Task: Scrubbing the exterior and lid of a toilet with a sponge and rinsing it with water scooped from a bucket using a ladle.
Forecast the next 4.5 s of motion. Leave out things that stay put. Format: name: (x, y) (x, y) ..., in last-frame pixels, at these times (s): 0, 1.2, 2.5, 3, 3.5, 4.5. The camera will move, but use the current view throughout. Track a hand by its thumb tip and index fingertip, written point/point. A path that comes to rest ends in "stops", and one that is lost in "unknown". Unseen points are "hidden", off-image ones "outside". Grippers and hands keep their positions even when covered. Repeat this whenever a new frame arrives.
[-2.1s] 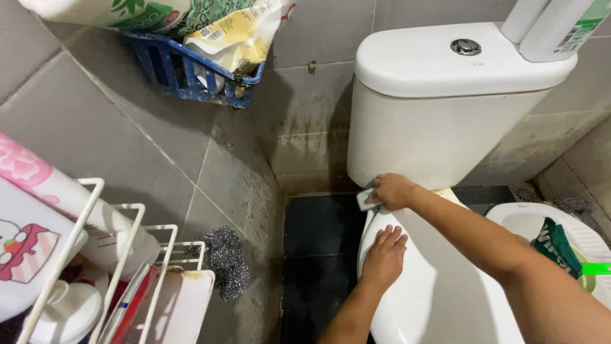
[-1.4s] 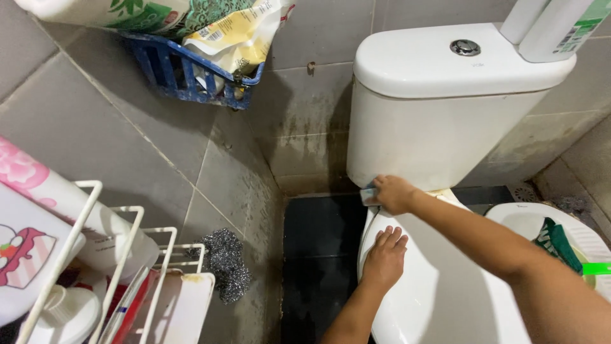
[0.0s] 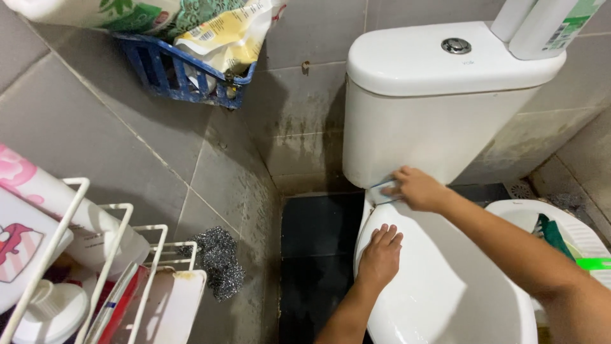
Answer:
blue and white scrubbing sponge: (384, 192) (372, 190) (367, 192) (393, 194) (383, 193) (369, 194)
left hand: (400, 248)/(400, 235) (359, 194)/(353, 184) (355, 193)/(352, 185) (382, 195)/(376, 189) (373, 195)/(366, 192) (364, 201)/(345, 188)
right hand: (403, 200)/(385, 193) (397, 190)/(397, 177) (377, 191)/(385, 183) (407, 193)/(414, 186) (383, 199)/(403, 195) (369, 196)/(392, 200)

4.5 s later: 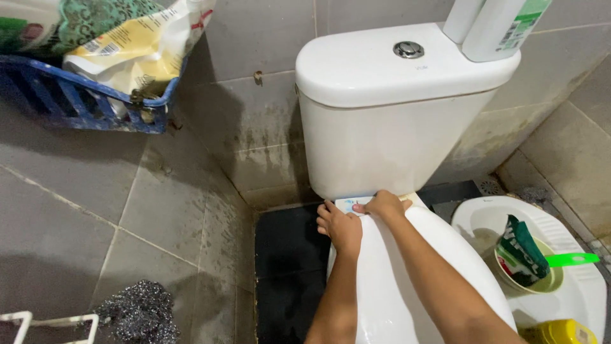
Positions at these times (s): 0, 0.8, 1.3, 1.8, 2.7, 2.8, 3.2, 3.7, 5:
blue and white scrubbing sponge: (351, 205) (349, 202) (421, 195) (432, 194) (427, 195) (425, 194) (423, 194) (430, 193) (409, 194)
left hand: (346, 215)/(326, 202) (344, 209)/(327, 198) (353, 212)/(346, 202) (354, 211)/(344, 200) (353, 214)/(344, 200) (354, 215)/(344, 199) (355, 214)/(345, 200) (356, 215)/(346, 199) (365, 211)/(357, 198)
right hand: (352, 209)/(375, 209) (350, 210)/(371, 202) (424, 195)/(438, 188) (435, 197)/(446, 184) (433, 198)/(443, 182) (429, 200)/(439, 182) (429, 202)/(439, 184) (436, 202)/(447, 181) (400, 188)/(418, 196)

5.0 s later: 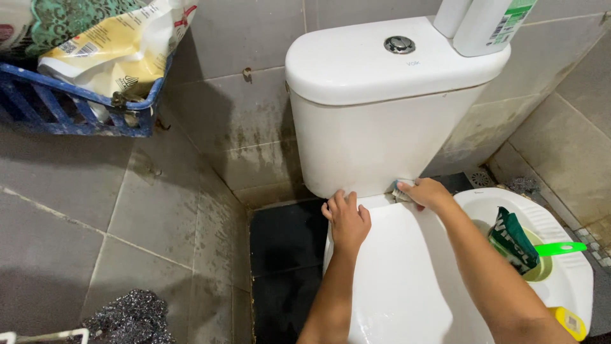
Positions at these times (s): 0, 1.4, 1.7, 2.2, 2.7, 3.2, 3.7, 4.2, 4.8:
blue and white scrubbing sponge: (404, 189) (410, 193) (389, 197) (414, 196) (408, 192) (400, 193) (392, 196) (370, 203) (374, 200)
left hand: (361, 208)/(353, 195) (353, 208)/(342, 198) (357, 208)/(353, 200) (359, 210)/(350, 202) (354, 208)/(350, 203) (351, 207)/(342, 199) (353, 209)/(342, 198) (347, 206)/(335, 193) (347, 207)/(340, 201)
right hand: (396, 183)/(412, 191) (417, 184)/(425, 184) (395, 194)/(406, 192) (419, 189)/(424, 195) (417, 186)/(429, 191) (406, 188)/(420, 190) (402, 190)/(405, 200) (376, 200)/(391, 204) (379, 194)/(396, 193)

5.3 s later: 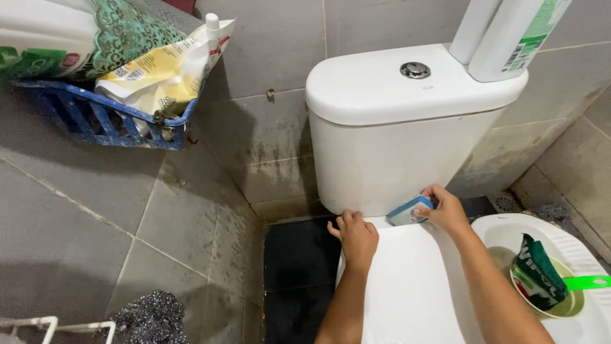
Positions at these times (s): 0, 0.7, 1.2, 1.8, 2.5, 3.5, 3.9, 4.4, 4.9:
blue and white scrubbing sponge: (410, 211) (377, 198) (401, 178) (405, 183) (375, 181) (376, 212) (422, 233) (375, 238) (428, 240)
left hand: (364, 223)/(359, 217) (362, 225)/(353, 209) (361, 226)/(354, 209) (362, 225)/(354, 209) (363, 225)/(350, 208) (361, 224)/(352, 207) (363, 249)/(357, 234) (348, 279)/(333, 266) (354, 288)/(334, 272)
right hand: (414, 211)/(424, 202) (388, 199)/(384, 181) (410, 180)/(409, 162) (415, 185)/(414, 167) (385, 185)/(380, 166) (384, 213)/(383, 196) (432, 243)/(439, 222) (366, 253)/(370, 225) (410, 253)/(421, 226)

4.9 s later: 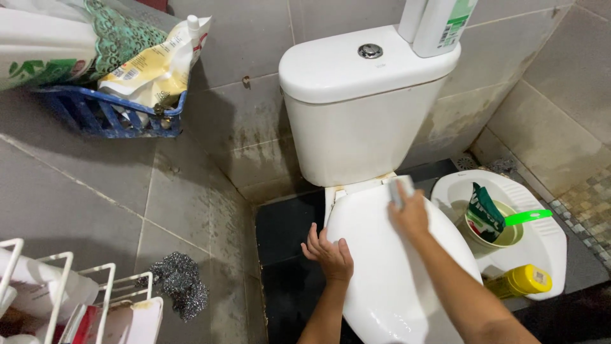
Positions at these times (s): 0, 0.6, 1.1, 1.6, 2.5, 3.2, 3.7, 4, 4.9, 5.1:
blue and white scrubbing sponge: (401, 191) (433, 199) (383, 190) (427, 190) (392, 199) (457, 206) stops
left hand: (342, 237)/(324, 226) (344, 236)/(330, 225) (345, 236)/(330, 224) (348, 235)/(333, 224) (347, 238)/(329, 225) (492, 257)/(488, 234) outside outside outside outside
right hand: (387, 204)/(394, 180) (418, 212)/(425, 188) (375, 199)/(381, 175) (421, 200)/(435, 185) (385, 212)/(388, 186) (502, 250)/(506, 237) outside outside outside outside

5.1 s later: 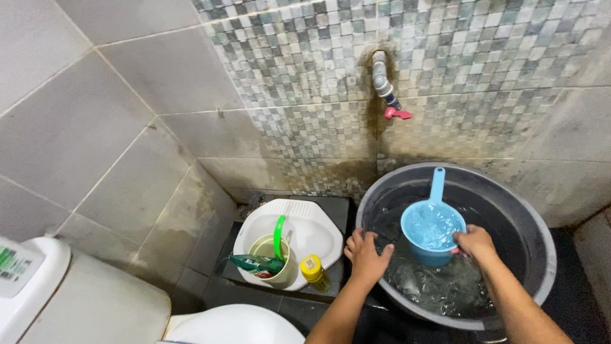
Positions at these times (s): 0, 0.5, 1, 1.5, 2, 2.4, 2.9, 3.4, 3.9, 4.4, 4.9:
light blue plastic water ladle: (433, 229) (358, 201) (244, 232) (185, 254) (187, 262) (185, 298) (185, 316) (176, 313) (166, 320) (130, 343) outside
left hand: (392, 248)/(375, 236) (294, 221)/(296, 222) (187, 267)/(197, 267) (154, 275)/(162, 277) (135, 284)/(144, 281) (131, 338)/(136, 326) outside/(147, 332) (132, 342)/outside (106, 341)/outside outside outside
right hand: (454, 235)/(455, 236) (373, 201)/(373, 202) (236, 227)/(239, 228) (153, 250)/(161, 253) (174, 261)/(177, 261) (178, 309)/(183, 309) outside (143, 298)/(110, 303) (164, 326)/(167, 308) outside outside

